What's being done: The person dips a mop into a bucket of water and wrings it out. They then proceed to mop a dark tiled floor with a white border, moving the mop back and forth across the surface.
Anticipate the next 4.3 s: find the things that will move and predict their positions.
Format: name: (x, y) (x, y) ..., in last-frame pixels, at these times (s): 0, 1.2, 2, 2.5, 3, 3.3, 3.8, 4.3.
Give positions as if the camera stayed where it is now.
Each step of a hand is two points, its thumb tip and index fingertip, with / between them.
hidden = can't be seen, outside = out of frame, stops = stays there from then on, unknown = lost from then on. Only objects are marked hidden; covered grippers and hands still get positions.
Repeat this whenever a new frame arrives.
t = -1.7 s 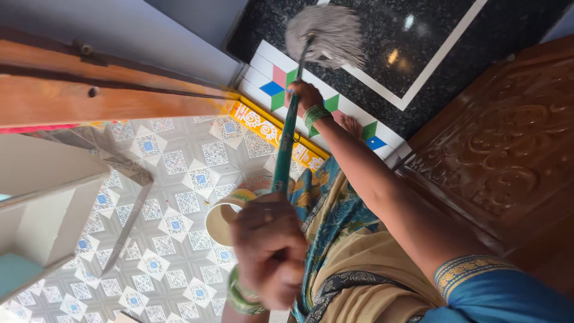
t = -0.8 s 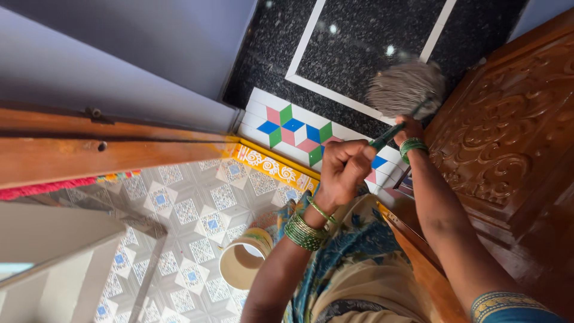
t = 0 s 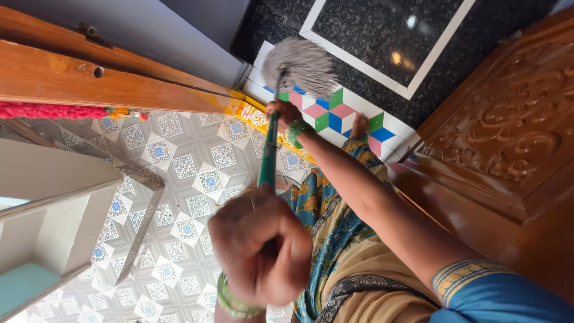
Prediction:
string mop with green handle: (273, 127) (320, 132) (301, 155) (370, 155) (297, 169) (251, 160) (272, 168) (375, 151)
left hand: (304, 222)/(287, 243) (242, 165)/(247, 190) (127, 201)/(156, 204) (311, 175)/(317, 190) (124, 212)/(149, 239) (234, 306)/(220, 310) (200, 283)/(209, 296) (324, 196)/(323, 206)
right hand: (268, 114)/(271, 116) (323, 124)/(336, 126) (309, 143)/(310, 143) (373, 141)/(377, 144) (301, 158)/(308, 161) (253, 138)/(261, 143) (280, 149)/(284, 149) (382, 129)/(383, 130)

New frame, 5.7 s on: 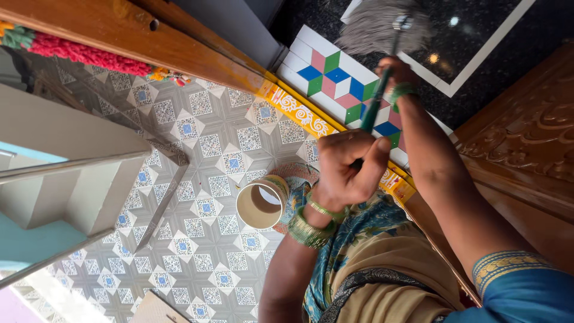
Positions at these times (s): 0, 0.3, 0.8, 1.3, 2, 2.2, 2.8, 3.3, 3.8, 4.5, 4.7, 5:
string mop with green handle: (380, 90) (414, 106) (356, 94) (304, 105) (422, 113) (416, 128) (324, 114) (352, 123) (407, 127) (309, 129) (314, 141) (355, 164)
left hand: (386, 142)/(365, 166) (383, 121)/(380, 143) (317, 125)/(307, 148) (349, 184)/(322, 212) (408, 140)/(405, 156) (383, 128)/(364, 161) (390, 218)/(340, 236) (341, 167)/(325, 201) (385, 132)/(366, 157) (381, 229)/(360, 246) (294, 234)/(288, 248) (265, 202)/(272, 217)
right hand: (379, 68)/(380, 69) (422, 89)/(420, 93) (370, 72)/(368, 75) (301, 87)/(303, 90) (425, 95)/(423, 95) (419, 112)/(424, 111) (316, 87)/(315, 88) (348, 105)/(355, 102) (401, 120)/(405, 119) (293, 117)/(295, 116) (310, 133)/(312, 128) (352, 160)/(357, 160)

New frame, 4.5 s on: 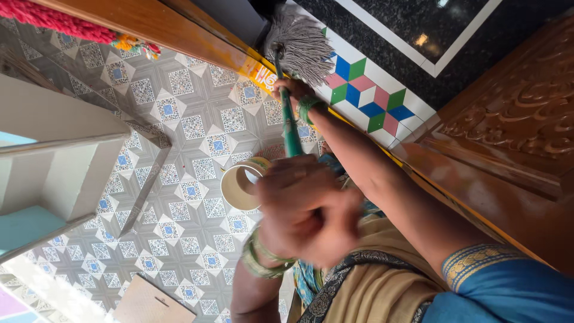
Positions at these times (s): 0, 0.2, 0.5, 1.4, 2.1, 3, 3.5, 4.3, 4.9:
string mop with green handle: (286, 106) (291, 117) (332, 141) (312, 98) (427, 107) (344, 106) (298, 101) (418, 105) (342, 136)
left hand: (344, 199)/(323, 216) (245, 200)/(241, 217) (210, 165)/(224, 184) (363, 223)/(339, 227) (409, 169)/(378, 177) (292, 181)/(264, 207) (357, 227)/(323, 241) (385, 146)/(364, 163) (256, 205)/(244, 216)
right hand: (274, 96)/(277, 96) (292, 113)/(294, 108) (334, 141)/(339, 141) (296, 90)/(300, 92) (419, 92)/(423, 92) (341, 98)/(345, 108) (287, 97)/(291, 94) (414, 92)/(416, 94) (335, 124)/(343, 135)

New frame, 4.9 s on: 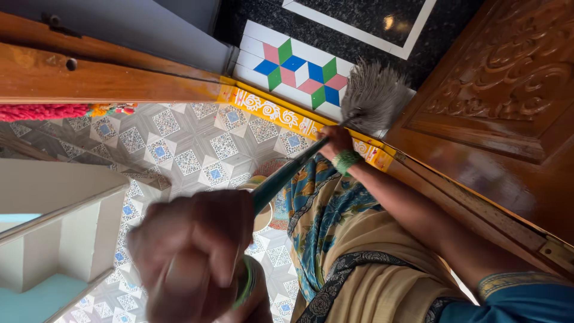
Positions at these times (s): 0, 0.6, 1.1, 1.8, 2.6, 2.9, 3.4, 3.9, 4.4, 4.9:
string mop with green handle: (314, 149) (261, 136) (305, 163) (261, 149) (354, 86) (363, 99) (288, 161) (258, 127) (262, 125) (319, 105)
left hand: (204, 272)/(202, 279) (317, 254)/(301, 278) (167, 255)/(196, 275) (306, 285)/(284, 302) (367, 181)/(345, 202) (307, 164)/(306, 176) outside/(236, 318) (364, 270)/(334, 271) (375, 288)/(345, 268) (358, 257)/(333, 254)
right hand: (314, 131)/(325, 139) (256, 125)/(261, 123) (319, 150)/(322, 146) (260, 130)/(267, 132) (352, 64)/(353, 66) (368, 85)/(369, 86) (291, 141)/(301, 147) (253, 111)/(259, 113) (254, 99)/(256, 98) (318, 68)/(321, 65)

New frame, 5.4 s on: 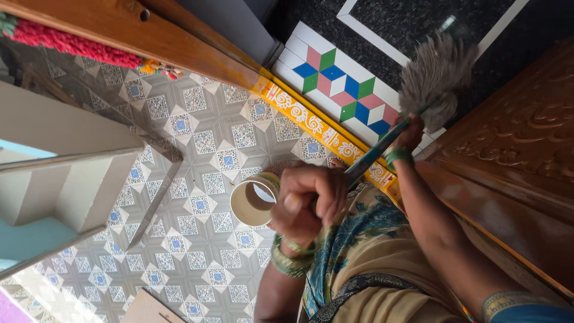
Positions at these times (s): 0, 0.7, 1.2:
string mop with green handle: (393, 135) (314, 84) (298, 136)
left hand: (301, 206)/(325, 218) (367, 234)/(342, 230) (356, 301)/(345, 297)
right hand: (407, 113)/(405, 117) (309, 76)/(310, 69) (295, 122)/(298, 120)

